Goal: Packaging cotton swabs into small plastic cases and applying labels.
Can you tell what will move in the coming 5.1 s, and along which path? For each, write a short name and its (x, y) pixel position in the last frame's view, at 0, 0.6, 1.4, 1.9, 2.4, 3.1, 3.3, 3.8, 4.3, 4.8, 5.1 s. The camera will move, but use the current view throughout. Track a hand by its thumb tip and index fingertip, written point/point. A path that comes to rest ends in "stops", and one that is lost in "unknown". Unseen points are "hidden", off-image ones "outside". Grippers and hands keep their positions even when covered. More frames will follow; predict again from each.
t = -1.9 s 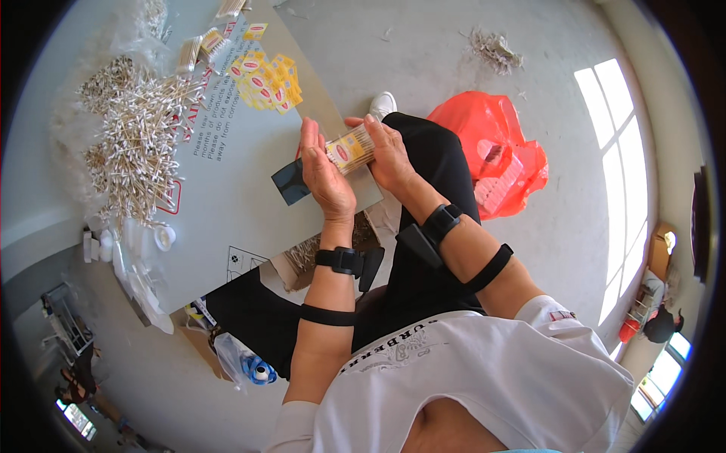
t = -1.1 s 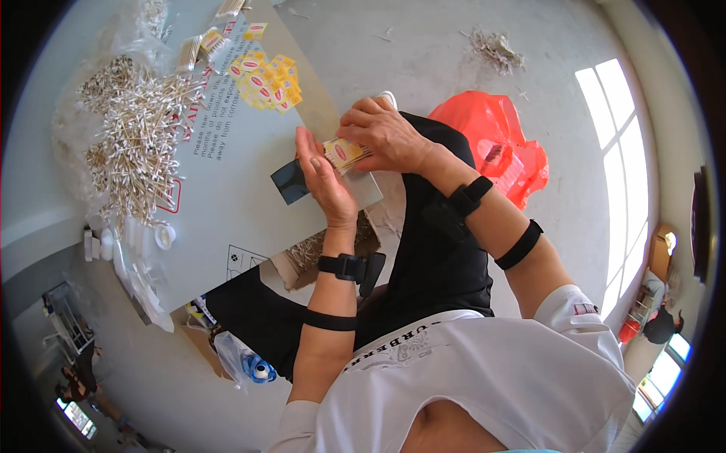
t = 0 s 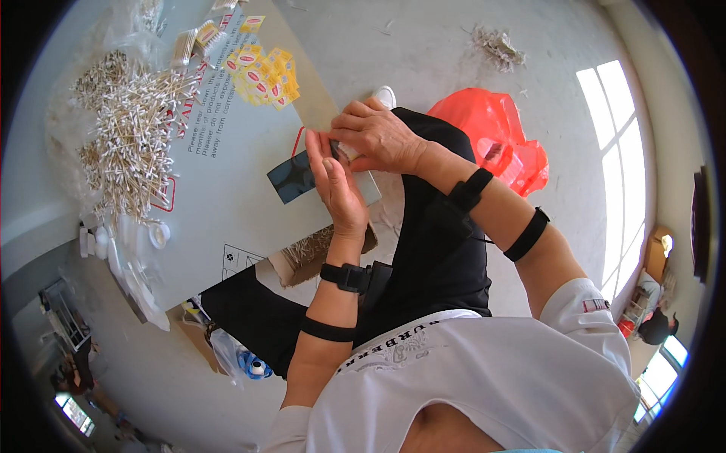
cotton swab packet with yellow label: (349, 149) (373, 133) (358, 140) (388, 144) (323, 188) (291, 197) (286, 193) (283, 199) (282, 199) (288, 193) (292, 189)
left hand: (321, 160)/(307, 131) (387, 166)/(356, 121) (350, 161)/(322, 121) (358, 162)/(355, 118) (307, 204)/(302, 205) (281, 200)/(279, 204) (278, 196)/(275, 198) (261, 203)/(262, 203) (276, 198)/(268, 201) (281, 195)/(272, 200) (286, 191)/(273, 196)
right hand: (355, 164)/(331, 137) (404, 108)/(365, 113) (362, 114)/(369, 115) (378, 117)/(377, 126) (307, 161)/(309, 180) (296, 197)/(299, 191) (294, 190)/(298, 185) (297, 185)/(297, 183) (293, 198)/(297, 186) (295, 191)/(299, 185) (299, 186)/(305, 181)

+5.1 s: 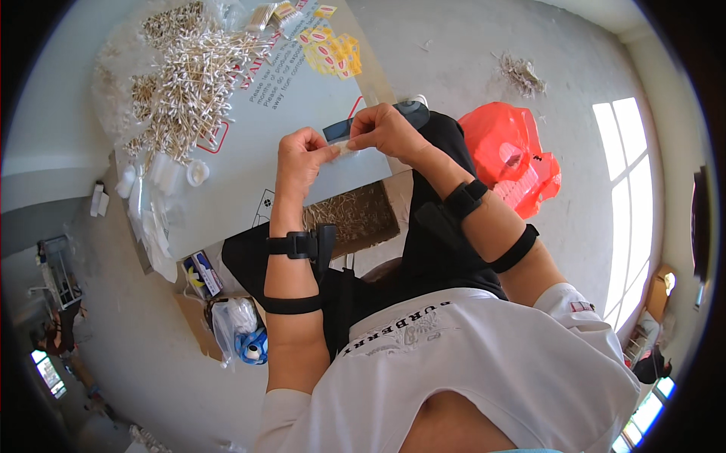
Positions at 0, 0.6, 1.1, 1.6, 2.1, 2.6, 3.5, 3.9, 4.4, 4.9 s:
cotton swab packet with yellow label: (343, 148) (333, 152) (343, 148) (346, 154) (345, 153) (336, 156) (356, 206) (352, 213) (341, 184) (327, 183)
left hand: (337, 149)/(325, 151) (320, 153)/(321, 154) (318, 153)/(319, 154) (336, 150)/(332, 144) (332, 143)/(327, 145) (303, 154)/(303, 160) (345, 185)/(333, 186) (337, 193)/(329, 194) (279, 204)/(288, 213) (321, 188)/(325, 179)
right hand: (349, 147)/(356, 143) (342, 145)/(348, 140) (364, 138)/(367, 135) (348, 149)/(349, 143) (338, 132)/(341, 131) (350, 162)/(338, 144) (354, 183)/(360, 175) (356, 187)/(360, 180) (366, 173)/(371, 173) (361, 196)/(361, 173)

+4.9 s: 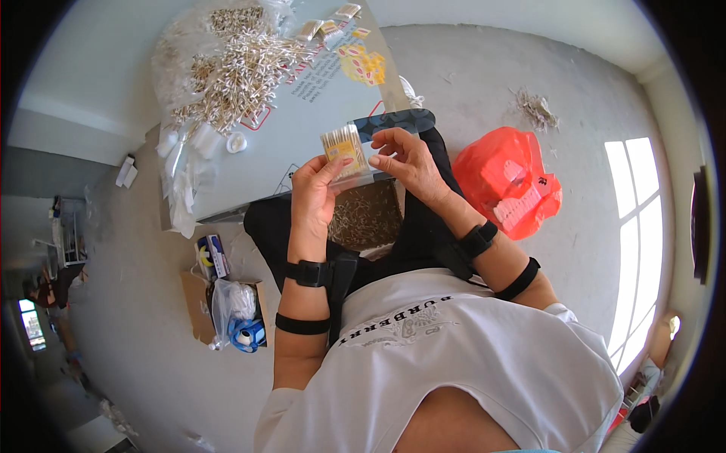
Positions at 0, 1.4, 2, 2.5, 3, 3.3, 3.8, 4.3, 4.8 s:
cotton swab packet with yellow label: (345, 153) (365, 153) (369, 165) (363, 166) (358, 149) (359, 145) (359, 145) (363, 150) (364, 153)
left hand: (339, 155)/(343, 153) (352, 143)/(352, 154) (349, 154)/(343, 147) (368, 177)/(364, 157) (364, 157)/(355, 143) (361, 152)/(356, 138) (362, 152)/(355, 140) (368, 156)/(359, 145) (369, 158)/(361, 146)
right hand: (370, 164)/(373, 149) (364, 152)/(360, 157) (367, 153)/(366, 162) (373, 159)/(366, 164) (372, 154)/(365, 141) (368, 151)/(364, 138) (368, 150)/(364, 138) (369, 155)/(367, 145) (369, 157)/(367, 147)

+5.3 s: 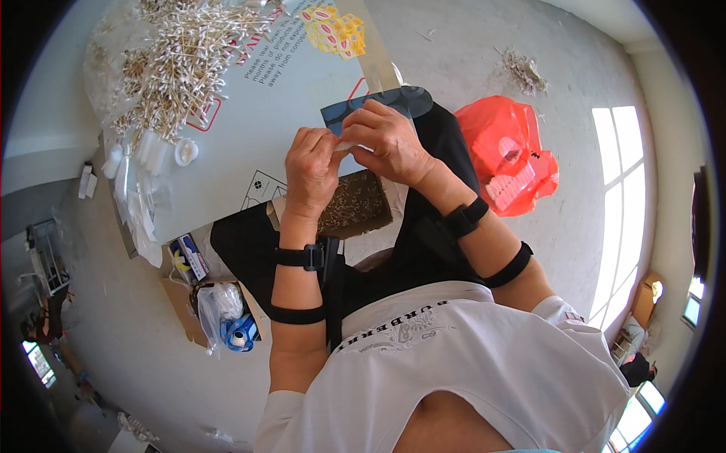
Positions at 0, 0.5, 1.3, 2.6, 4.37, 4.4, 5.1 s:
left hand: (342, 150)/(337, 139) (338, 150)/(335, 142) (324, 147)/(326, 139) (322, 142)/(316, 122) (336, 156)/(338, 142) (335, 155)/(337, 142) (341, 161)/(338, 147)
right hand: (358, 149)/(350, 140) (356, 146)/(349, 134) (344, 145)/(340, 138) (346, 131)/(346, 139) (356, 154)/(352, 139) stops

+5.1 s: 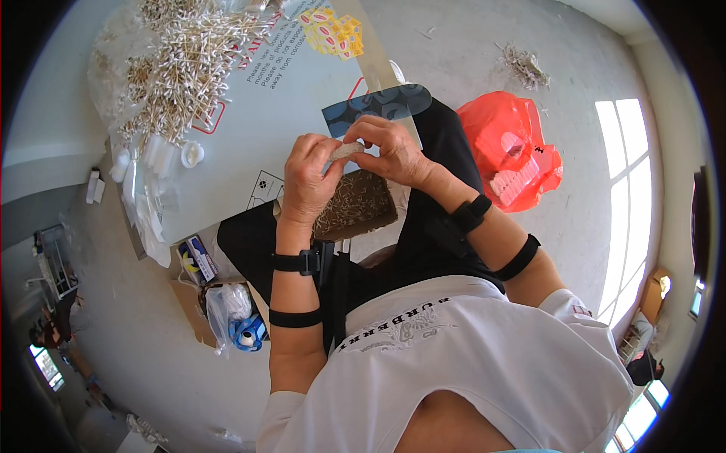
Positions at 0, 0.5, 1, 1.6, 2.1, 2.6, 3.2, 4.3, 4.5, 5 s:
left hand: (342, 159)/(339, 146) (344, 160)/(339, 147) (345, 162)/(339, 149) (345, 164)/(341, 150) (344, 163)/(341, 148) (346, 161)/(341, 151) (361, 159)/(339, 130) (355, 153)/(342, 136) (354, 154)/(342, 139) (352, 157)/(342, 148)

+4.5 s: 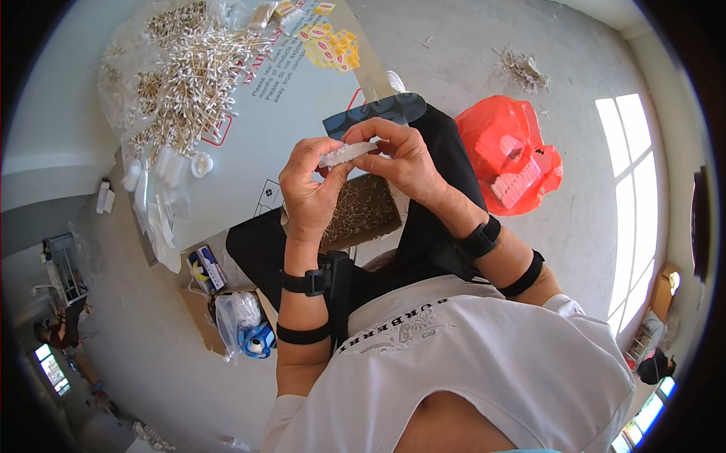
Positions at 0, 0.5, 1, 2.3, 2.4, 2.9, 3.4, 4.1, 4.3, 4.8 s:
cotton swab packet with yellow label: (347, 154) (347, 163) (339, 132) outside stops
small empty clear plastic bag: hidden hidden hidden hidden hidden (169, 203) (177, 204) (296, 164) (315, 149) (345, 176)
left hand: (352, 161)/(340, 147) (351, 164)/(341, 156) (336, 157)/(337, 145) (240, 174)/(234, 173) (204, 195)/(200, 195) (179, 212)/(174, 212) (191, 210)/(190, 214) (289, 183)/(285, 185) (280, 183)/(277, 182) (204, 167)/(201, 166)
right hand: (358, 159)/(353, 143) (360, 164)/(353, 152) (343, 134)/(345, 140) (337, 67)/(336, 68) (354, 98)/(351, 97) (365, 163)/(361, 160) (360, 161)/(358, 160) (291, 151)/(290, 155) (314, 154)/(316, 151) (339, 160)/(346, 161)

